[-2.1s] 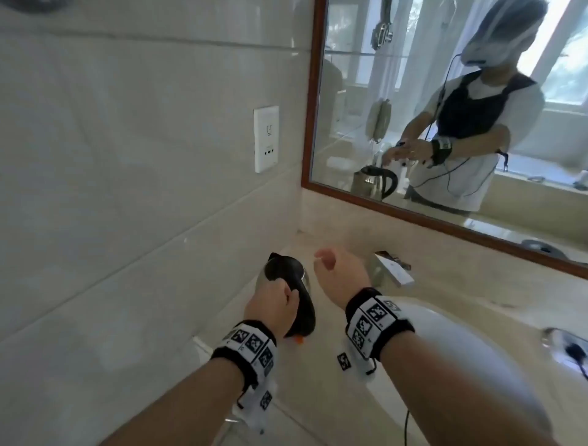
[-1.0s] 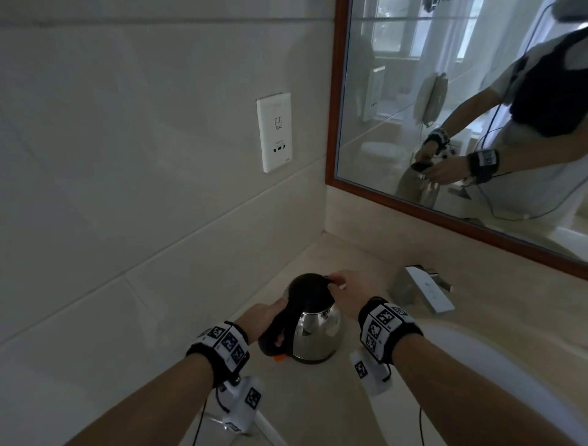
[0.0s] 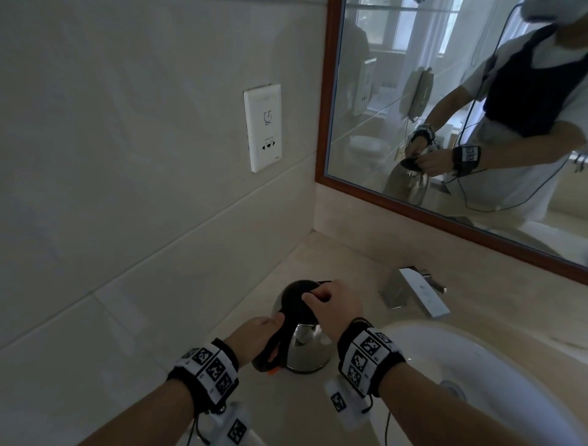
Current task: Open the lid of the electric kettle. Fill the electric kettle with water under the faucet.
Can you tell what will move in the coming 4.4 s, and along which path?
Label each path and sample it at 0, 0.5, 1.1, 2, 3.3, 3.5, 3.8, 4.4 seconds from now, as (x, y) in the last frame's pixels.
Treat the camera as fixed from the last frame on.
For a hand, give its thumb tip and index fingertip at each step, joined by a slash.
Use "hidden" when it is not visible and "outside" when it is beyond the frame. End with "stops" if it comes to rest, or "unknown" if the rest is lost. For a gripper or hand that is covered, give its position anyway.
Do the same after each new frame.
steel electric kettle with black lid and handle: (301, 329) (287, 325) (301, 339) (533, 402) (456, 386) (449, 371) (441, 355) (444, 356)
left hand: (284, 310)/(277, 346) (260, 306)/(281, 329) (276, 352)/(266, 342) (481, 395)/(472, 372) (434, 407)/(417, 386) (432, 392)/(426, 378) (426, 374)/(431, 371) (421, 374)/(422, 371)
right hand: (304, 292)/(310, 310) (277, 335)/(275, 317) (326, 346)/(324, 338) (585, 394)/(559, 373) (480, 297)/(474, 292) (449, 286)/(449, 279) (433, 287)/(430, 288) (437, 280)/(438, 291)

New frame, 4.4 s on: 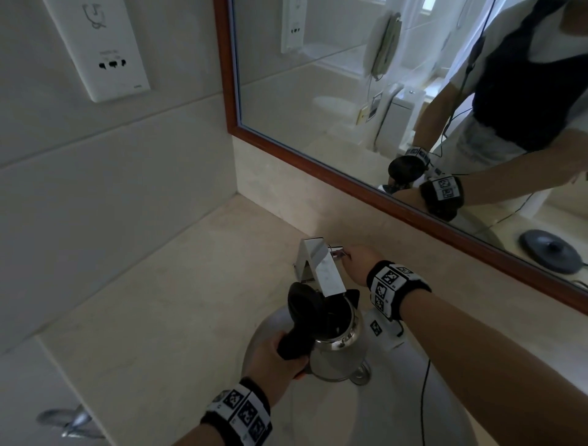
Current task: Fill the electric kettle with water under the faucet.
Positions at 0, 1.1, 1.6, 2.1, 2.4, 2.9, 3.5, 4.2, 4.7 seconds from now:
left hand: (305, 356)/(305, 354) (309, 344)/(308, 335) (311, 345)/(311, 334) (309, 343)/(305, 334) stops
right hand: (346, 254)/(347, 265) (351, 251)/(343, 253) (351, 254)/(348, 256) (353, 256)/(351, 253) stops

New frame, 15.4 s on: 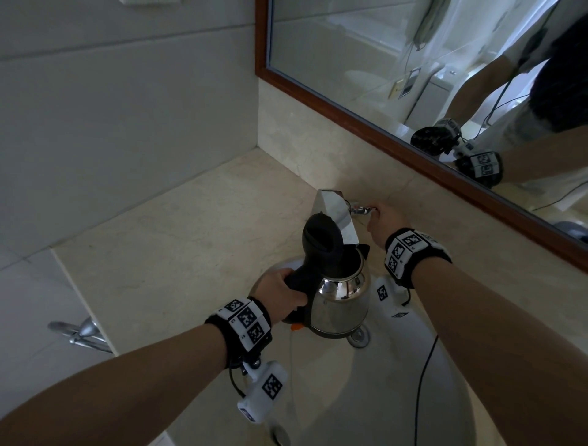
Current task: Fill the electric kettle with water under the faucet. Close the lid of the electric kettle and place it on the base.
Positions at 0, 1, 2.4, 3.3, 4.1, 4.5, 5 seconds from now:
steel electric kettle with black lid and handle: (336, 291) (335, 290) (331, 289) (331, 293) (325, 358) outside outside
left hand: (306, 300)/(309, 286) (304, 300)/(306, 284) (303, 298)/(305, 286) (299, 302)/(302, 291) (282, 361)/(286, 353) outside outside
right hand: (375, 210)/(369, 209) (376, 210)/(369, 209) (376, 208)/(369, 210) (369, 210)/(376, 208) (362, 280)/(365, 284) (397, 424)/(412, 407) outside

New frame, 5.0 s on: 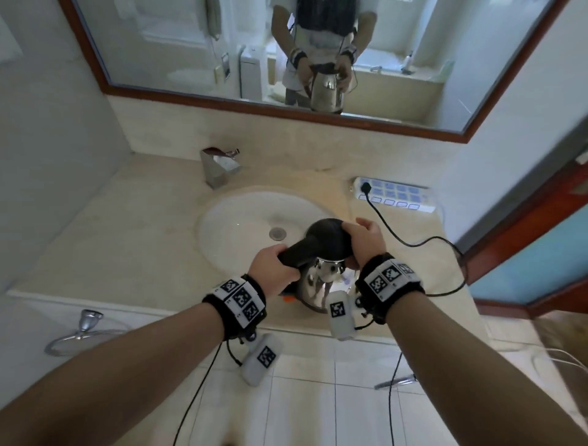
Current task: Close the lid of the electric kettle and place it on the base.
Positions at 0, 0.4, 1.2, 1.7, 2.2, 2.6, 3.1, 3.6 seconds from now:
steel electric kettle with black lid and handle: (323, 265) (346, 273) (387, 260) (431, 251) (415, 261) (420, 266) (418, 267) (412, 269)
left hand: (297, 276)/(299, 267) (316, 280)/(319, 274) (353, 269)/(355, 254) (400, 257)/(406, 246) (384, 263)/(388, 254) (389, 269)/(395, 260) (396, 269)/(394, 256) (362, 305)/(369, 293)
right hand: (344, 222)/(354, 218) (363, 234)/(373, 232) (413, 222)/(405, 217) (460, 224)/(453, 216) (441, 233)/(435, 223) (444, 237)/(439, 229) (446, 237)/(440, 232) (435, 289)/(428, 276)

